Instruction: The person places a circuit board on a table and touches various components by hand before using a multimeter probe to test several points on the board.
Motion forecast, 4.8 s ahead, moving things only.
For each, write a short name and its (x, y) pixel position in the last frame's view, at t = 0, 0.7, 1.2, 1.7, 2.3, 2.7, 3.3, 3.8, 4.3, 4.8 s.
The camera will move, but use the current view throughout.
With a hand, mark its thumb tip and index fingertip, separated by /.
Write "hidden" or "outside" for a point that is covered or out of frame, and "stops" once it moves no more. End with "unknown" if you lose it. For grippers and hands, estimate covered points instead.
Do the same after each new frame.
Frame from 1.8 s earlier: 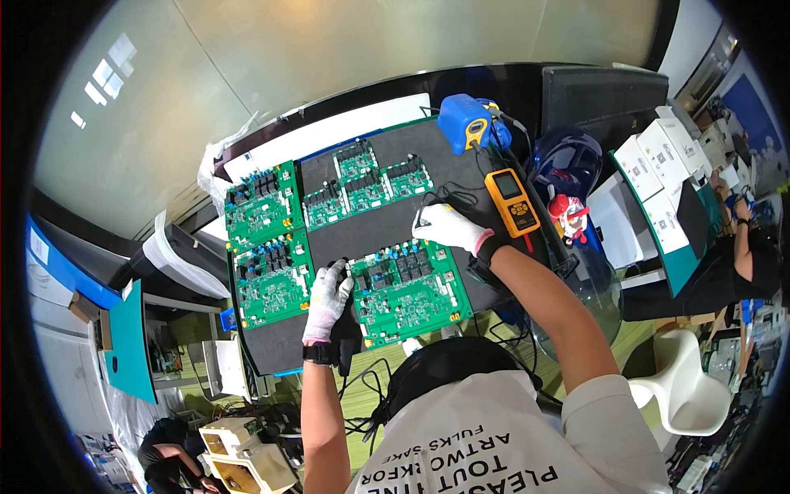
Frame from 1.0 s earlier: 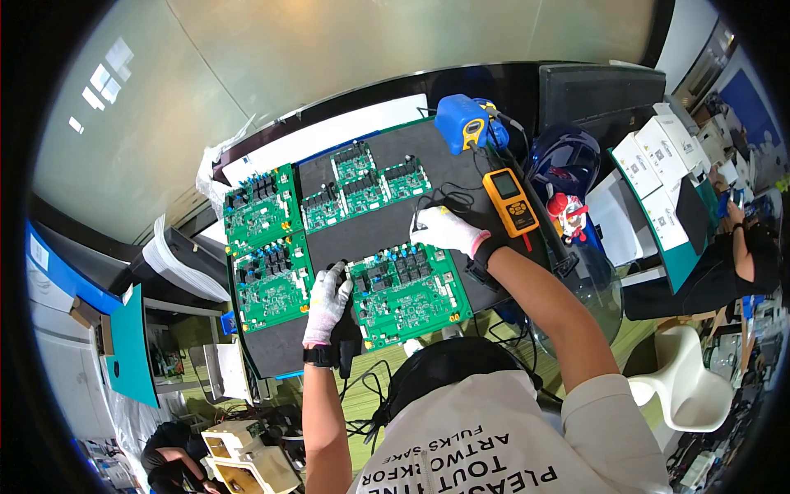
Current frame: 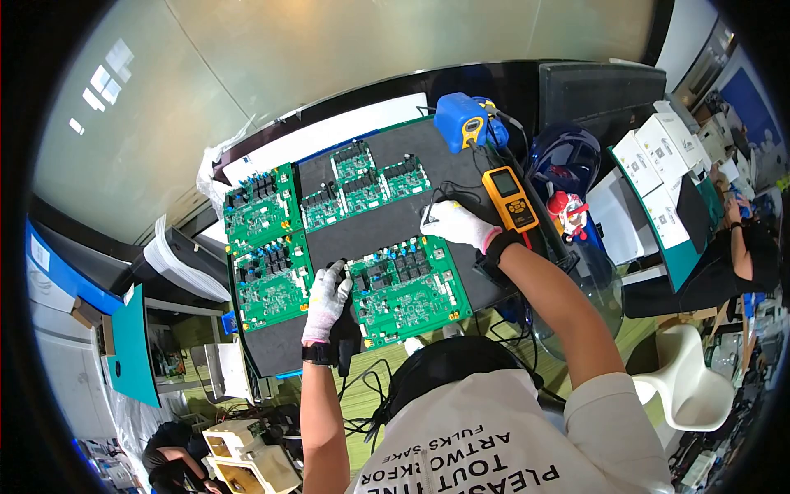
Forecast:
large green circuit board: (405, 291) (405, 291) (405, 291) (405, 291) (405, 291) (405, 291) (404, 288) (406, 288) (396, 270) (395, 264)
black multimeter probe: (427, 216) (428, 218) (427, 218) (427, 218) (424, 219) (424, 219) (441, 211) (461, 211) (470, 210) (435, 226)
left hand: (348, 282)/(342, 263) (350, 281)/(341, 263) (349, 281)/(341, 262) (349, 281)/(341, 262) (349, 281)/(341, 262) (350, 281)/(341, 262) (370, 297)/(349, 272) (379, 299)/(372, 279) (367, 276)/(361, 262) (365, 266)/(359, 254)
right hand: (424, 229)/(427, 227) (424, 231)/(430, 231) (424, 232)/(428, 230) (424, 232)/(430, 232) (422, 236)/(426, 233) (422, 236)/(425, 231) (434, 220)/(431, 220) (454, 219)/(450, 216) (461, 220)/(456, 212) (427, 242)/(423, 235)

